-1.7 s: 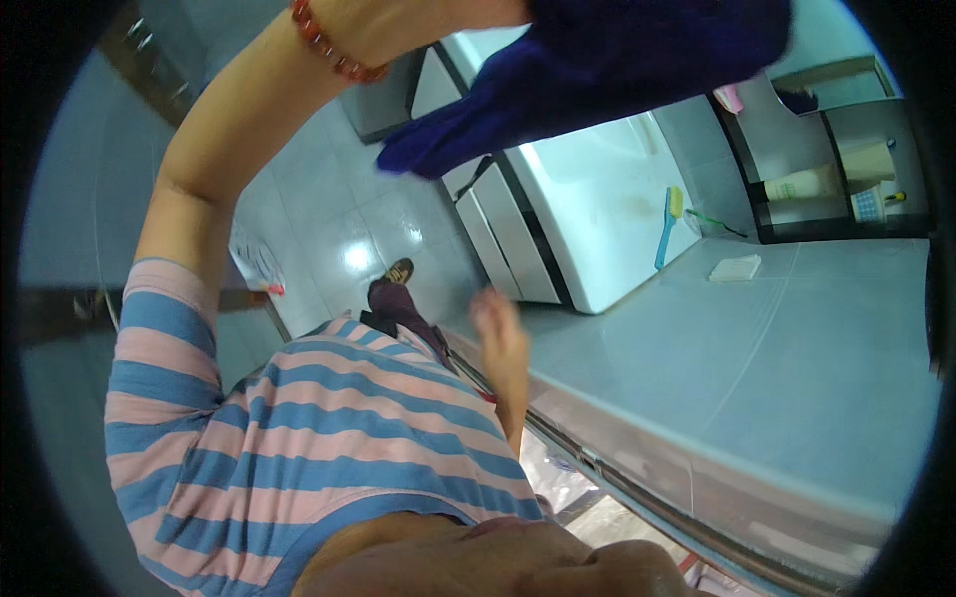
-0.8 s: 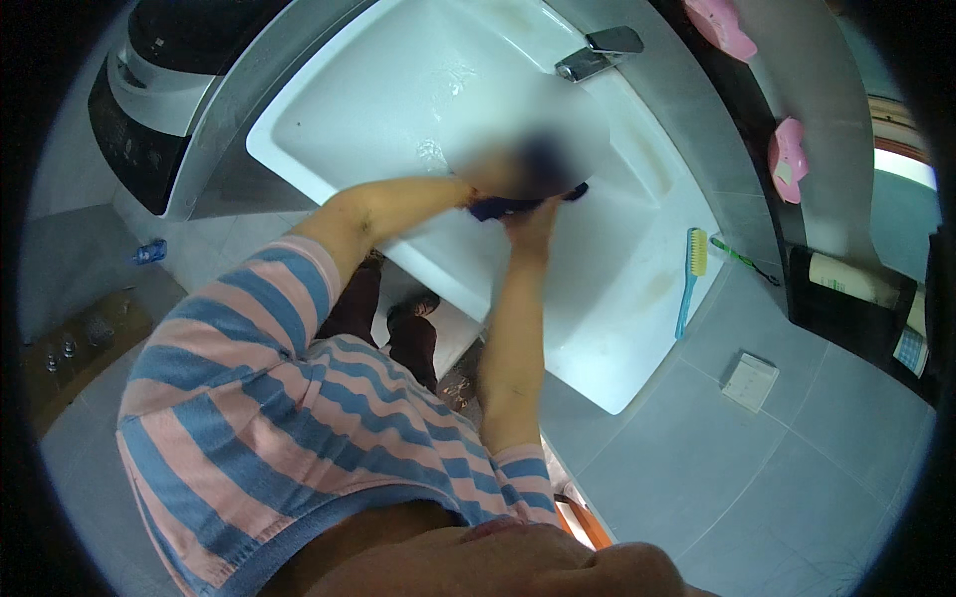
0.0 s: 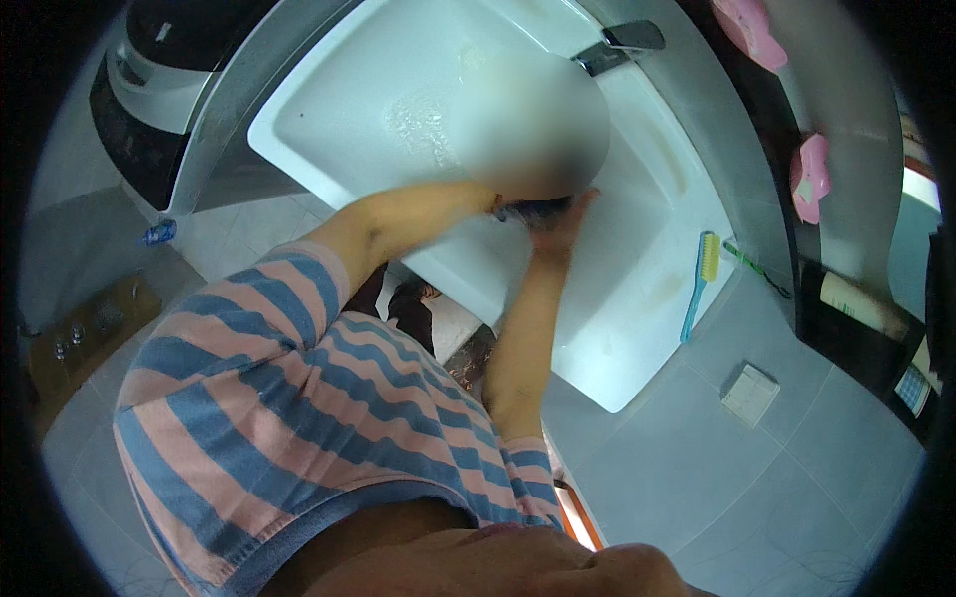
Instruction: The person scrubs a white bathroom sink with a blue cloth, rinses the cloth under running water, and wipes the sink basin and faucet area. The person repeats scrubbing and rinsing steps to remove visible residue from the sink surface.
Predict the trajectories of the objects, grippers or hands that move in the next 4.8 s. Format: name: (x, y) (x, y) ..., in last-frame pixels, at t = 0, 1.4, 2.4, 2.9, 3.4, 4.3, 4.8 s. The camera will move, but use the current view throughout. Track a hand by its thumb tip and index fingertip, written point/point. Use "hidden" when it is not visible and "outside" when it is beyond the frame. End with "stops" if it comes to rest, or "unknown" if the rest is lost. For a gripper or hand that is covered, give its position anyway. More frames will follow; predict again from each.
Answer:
dark blue cloth: (538, 201) (528, 158) (582, 192) (529, 165) (519, 176) (530, 173) (568, 209)
left hand: (562, 196)/(574, 166) (518, 151)/(508, 121) (578, 246)/(582, 216) (490, 111)/(479, 87) (541, 135)/(528, 115) (515, 119)/(502, 99) (597, 285)/(593, 259)
right hand: (595, 192)/(560, 172) (560, 189)/(557, 186) (598, 189)/(571, 162) (567, 189)/(594, 194) (560, 172)/(558, 155) (597, 196)/(582, 181) (604, 227)/(577, 201)

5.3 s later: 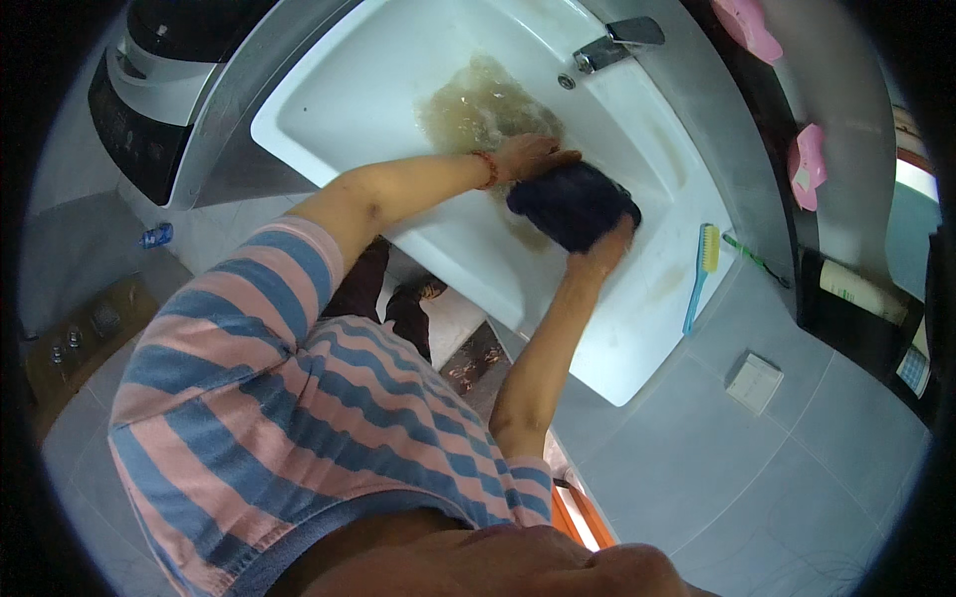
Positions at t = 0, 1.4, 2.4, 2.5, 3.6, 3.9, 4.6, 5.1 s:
dark blue cloth: (574, 204) (600, 183) (586, 182) (556, 170) (572, 209) (590, 229) (585, 278) (579, 275)
left hand: (555, 162)/(557, 149) (577, 201)/(599, 167) (595, 181)/(615, 169) (589, 158)/(603, 140) (616, 228)/(618, 212) (610, 236)/(623, 214) (488, 133)/(499, 129) (500, 123)/(509, 122)
right hand: (622, 207)/(617, 191) (635, 213)/(620, 176) (520, 148)/(539, 149) (512, 155)/(541, 150) (552, 197)/(535, 195) (547, 219)/(562, 215) (544, 291)/(564, 291) (540, 287)/(559, 289)

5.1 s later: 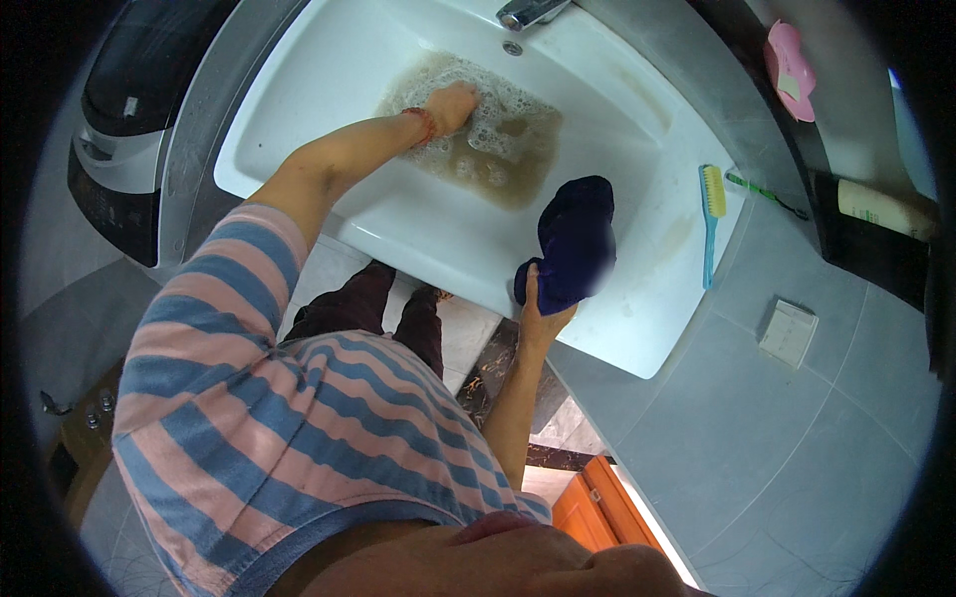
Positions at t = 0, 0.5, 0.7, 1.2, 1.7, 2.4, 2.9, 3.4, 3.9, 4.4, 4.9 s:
dark blue cloth: (574, 245) (569, 241) (567, 242) (564, 241) (565, 241) (565, 240) (562, 236) (563, 239) (562, 238) (567, 238) (424, 141)
left hand: (463, 108)/(473, 105) (465, 119)/(474, 108) (463, 121)/(471, 113) (465, 125)/(478, 118) (449, 148)/(453, 138) (462, 118)/(477, 116) (466, 118)/(481, 113) (464, 122)/(473, 122) (463, 124)/(473, 125) (589, 153)/(619, 124) (424, 146)/(446, 124)
right hand: (533, 267)/(556, 265) (528, 268)/(558, 264) (529, 267)/(562, 261) (526, 268)/(565, 262) (525, 268)/(571, 264) (523, 266)/(573, 261) (524, 264)/(572, 260) (527, 266)/(575, 263) (527, 265)/(573, 263) (534, 265)/(580, 265) (583, 152)/(595, 136)

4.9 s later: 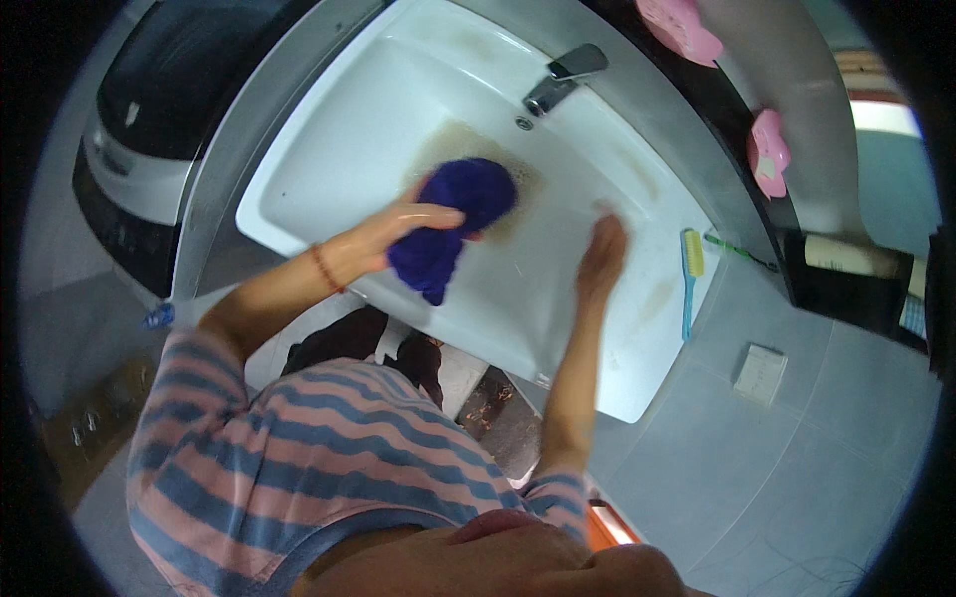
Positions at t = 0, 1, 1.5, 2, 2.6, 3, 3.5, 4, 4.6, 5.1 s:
dark blue cloth: (454, 216) (280, 239) (298, 233) (299, 241) (288, 222) (331, 213) (337, 218) (350, 212) (449, 221) (653, 348)
left hand: (458, 225)/(471, 200) (265, 266)/(292, 209) (277, 261)/(331, 203) (278, 255)/(326, 207) (256, 209)/(314, 184) (310, 195)/(361, 182) (318, 205)/(364, 186) (304, 171)/(353, 151) (397, 203)/(391, 171) (502, 300)/(514, 277)
right hand: (584, 229)/(594, 213) (375, 40)/(390, 18) (497, 249)/(495, 232) (496, 220)/(497, 209) (561, 153)/(544, 144) (608, 80)/(565, 76) (591, 73)/(571, 73) (544, 145)/(532, 129) (494, 254)/(503, 232) (784, 397)/(782, 352)

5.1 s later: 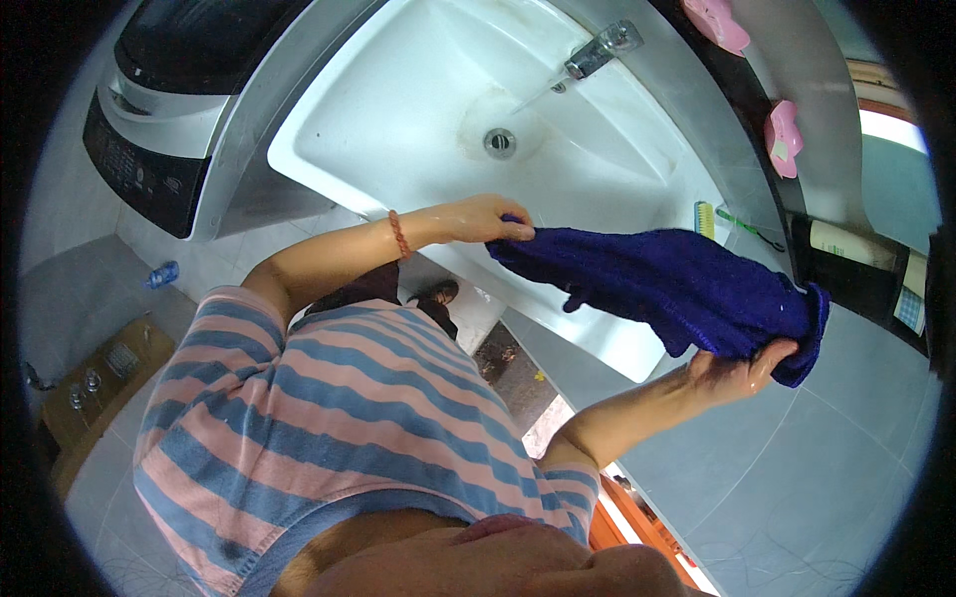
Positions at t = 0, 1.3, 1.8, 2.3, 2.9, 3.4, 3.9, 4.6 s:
dark blue cloth: (672, 291) (435, 128) (546, 113) (564, 141) (502, 106) (498, 107) (527, 100) (484, 119)
left hand: (529, 242)/(539, 222) (406, 94)/(438, 59) (462, 74)/(463, 67) (586, 182)/(576, 166) (539, 70)/(531, 63) (529, 77)/(515, 70) (551, 103)/(541, 95) (543, 96)/(526, 96)
right hand: (790, 344)/(787, 305) (451, 172)/(479, 143) (591, 154)/(588, 152) (584, 132)/(560, 115) (515, 93)/(514, 81) (522, 86)/(517, 76) (559, 95)/(534, 84) (535, 97)/(516, 84)

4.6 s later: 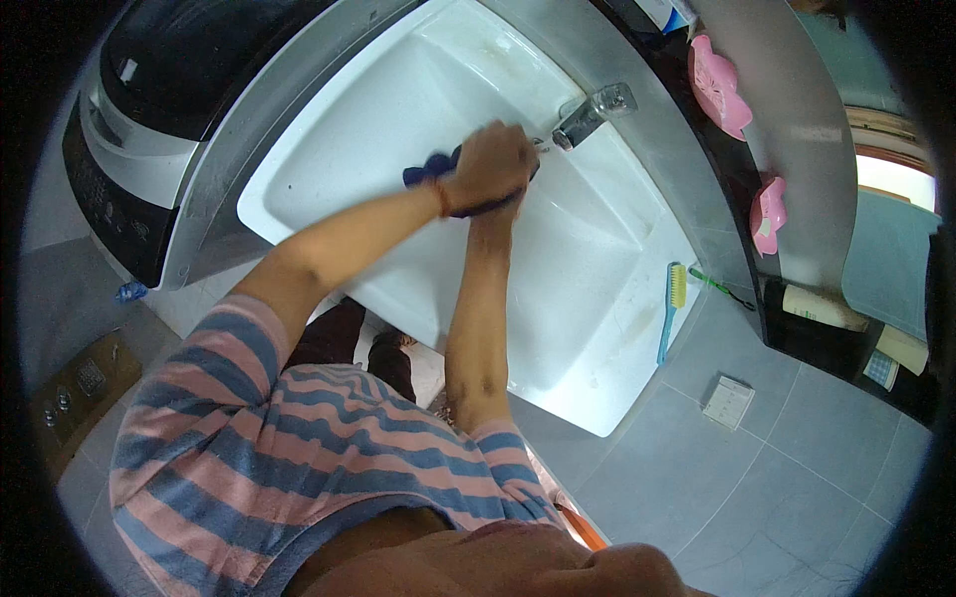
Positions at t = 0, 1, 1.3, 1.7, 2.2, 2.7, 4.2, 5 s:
dark blue cloth: (466, 179) (434, 145) (523, 191) (514, 156) (487, 160) (490, 164) (468, 170) (534, 175)
left hand: (529, 161)/(512, 158) (488, 70)/(492, 57) (550, 223)/(560, 167) (535, 144)/(513, 130) (514, 128)/(504, 128) (503, 159)/(497, 149) (504, 148)/(509, 117) (550, 203)/(539, 183)
right hand: (521, 158)/(502, 142) (486, 188)/(506, 169) (504, 183)/(464, 156) (520, 147)/(503, 130) (525, 151)/(506, 139) (539, 151)/(525, 137) (528, 141)/(513, 134) (552, 169)/(537, 150)

